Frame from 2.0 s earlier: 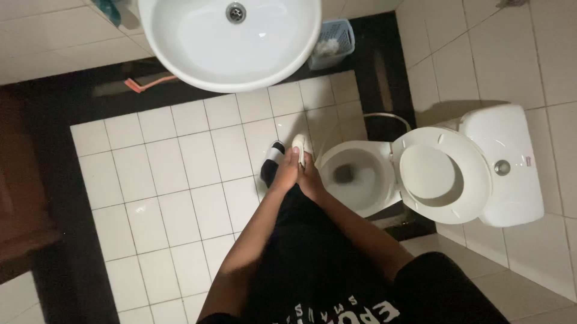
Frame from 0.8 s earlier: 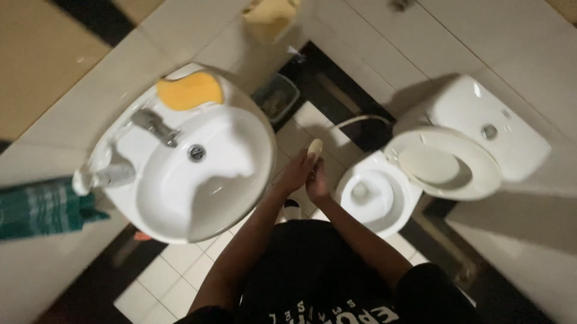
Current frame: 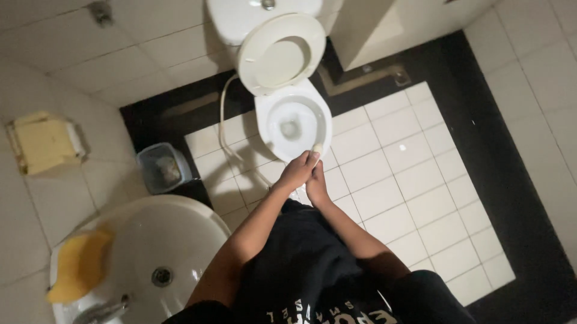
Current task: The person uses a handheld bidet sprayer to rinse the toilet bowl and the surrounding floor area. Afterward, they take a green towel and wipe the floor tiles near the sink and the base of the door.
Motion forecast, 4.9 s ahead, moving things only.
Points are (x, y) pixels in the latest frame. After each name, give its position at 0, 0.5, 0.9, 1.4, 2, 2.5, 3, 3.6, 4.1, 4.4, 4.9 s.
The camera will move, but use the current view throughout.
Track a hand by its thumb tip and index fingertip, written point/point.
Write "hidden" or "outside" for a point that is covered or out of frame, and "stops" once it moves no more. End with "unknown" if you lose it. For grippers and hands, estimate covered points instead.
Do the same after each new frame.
white handheld bidet sprayer: (316, 151) (311, 152) (308, 152) (313, 157) (314, 157) (317, 156) (315, 155) (311, 154) (313, 156) (312, 159) (309, 161)
left hand: (318, 154)/(317, 159) (315, 157)/(308, 163) (311, 157)/(304, 161) (315, 157)/(311, 165) (314, 157)/(313, 165) (316, 157)/(315, 164) (311, 158)/(313, 162) (307, 157)/(311, 160) (311, 163)/(311, 164) (310, 166)/(312, 160) (306, 171)/(307, 165)

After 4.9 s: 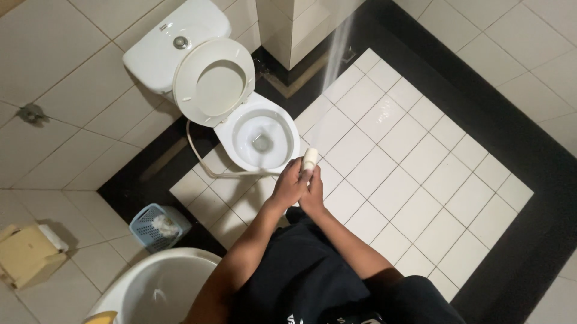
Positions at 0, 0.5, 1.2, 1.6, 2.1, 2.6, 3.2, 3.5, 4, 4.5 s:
white handheld bidet sprayer: (309, 160) (307, 167) (310, 161) (311, 164) (318, 164) (318, 165) (298, 155) (272, 163) (218, 174) (188, 214)
left hand: (310, 171)/(310, 165) (309, 178)/(309, 168) (311, 172)/(310, 165) (309, 170)/(308, 164) (315, 162)/(312, 160) (314, 158)/(311, 160) (296, 153)/(295, 159) (278, 160)/(282, 167) (214, 169)/(229, 177) (174, 213)/(197, 211)
right hand: (302, 175)/(302, 165) (299, 177)/(301, 168) (305, 175)/(303, 167) (304, 178)/(303, 168) (304, 174)/(310, 165) (303, 175)/(310, 165) (288, 183)/(289, 166) (275, 189)/(270, 168) (267, 189)/(257, 178) (255, 184)/(246, 185)

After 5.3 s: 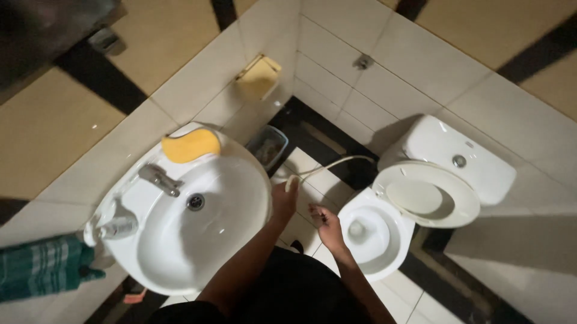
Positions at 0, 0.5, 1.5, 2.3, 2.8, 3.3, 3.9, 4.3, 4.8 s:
white handheld bidet sprayer: (291, 184) (298, 198) (295, 298) outside (380, 322) outside outside outside outside
left hand: (294, 177)/(293, 199) (302, 192)/(305, 212) (301, 293)/(301, 298) outside/(348, 318) outside/(371, 317) outside outside outside outside
right hand: (314, 212)/(309, 206) (302, 213)/(303, 207) (302, 313)/(300, 288) outside/(346, 317) outside/(371, 302) outside outside outside outside

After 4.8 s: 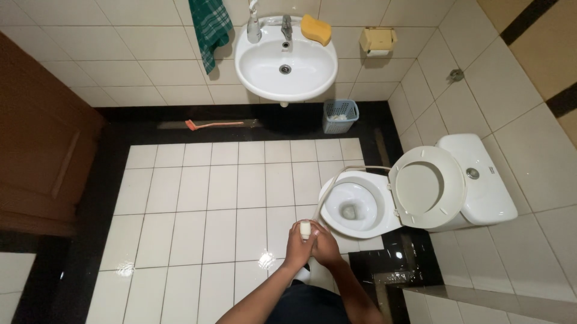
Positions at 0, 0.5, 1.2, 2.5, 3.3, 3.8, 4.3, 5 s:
white handheld bidet sprayer: (305, 231) (308, 231) (308, 229) (339, 189) (329, 130) (330, 99) (347, 102) (374, 69)
left hand: (316, 233)/(310, 223) (319, 237)/(312, 225) (318, 233)/(313, 222) (353, 186)/(346, 184) (339, 108)/(333, 115) (341, 74)/(334, 84) (354, 74)/(349, 86) (380, 38)/(378, 45)
right hand: (309, 236)/(303, 224) (310, 238)/(307, 225) (306, 241)/(306, 223) (350, 189)/(347, 175) (342, 121)/(347, 112) (344, 84)/(337, 90) (358, 78)/(363, 89) (384, 42)/(389, 56)

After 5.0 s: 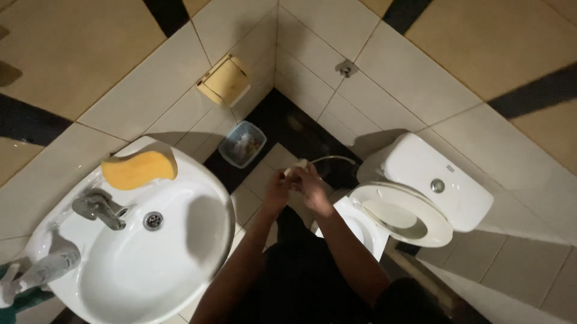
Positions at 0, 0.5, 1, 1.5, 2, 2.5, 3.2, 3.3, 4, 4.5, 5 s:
white handheld bidet sprayer: (296, 169) (351, 117) (365, 89) (368, 91) (377, 86) (381, 93) (381, 93) (381, 93) hidden hidden hidden
left hand: (291, 172)/(292, 175) (316, 125)/(316, 125) (321, 125)/(324, 133) (320, 126)/(320, 131) (312, 130)/(312, 133) (290, 147)/(295, 152) (148, 307)/(153, 299) outside outside outside outside
right hand: (295, 165)/(307, 162) (358, 99)/(365, 106) (373, 68)/(372, 75) (376, 68)/(372, 78) (386, 67)/(375, 77) (387, 101)/(378, 110) (184, 259)/(177, 259) (163, 283)/(156, 284) outside outside outside

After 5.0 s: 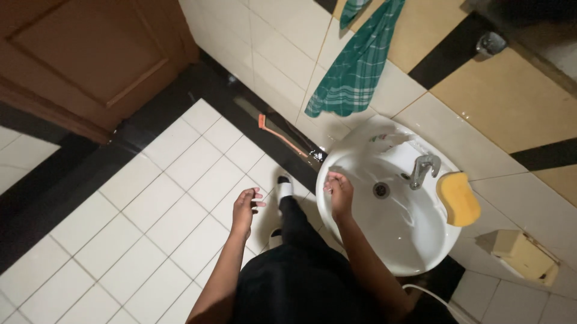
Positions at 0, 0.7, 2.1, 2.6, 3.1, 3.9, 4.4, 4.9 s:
green plaid towel: (353, 70) (353, 70) (360, 58) (348, 73) (332, 108) (287, 145) (233, 138) (233, 145)
left hand: (250, 192)/(258, 190) (266, 169)/(273, 168) (370, 54)/(354, 28) (359, 59)/(342, 34) (326, 72)/(326, 78) (268, 126)/(269, 123) (225, 118)/(225, 118) (192, 131)/(197, 125)
right hand: (332, 181)/(329, 174) (341, 178)/(339, 172) (351, 140)/(349, 137) (342, 117)/(351, 109) (311, 117)/(315, 109) (268, 146)/(278, 138) (237, 106)/(240, 113) (235, 102)/(235, 96)

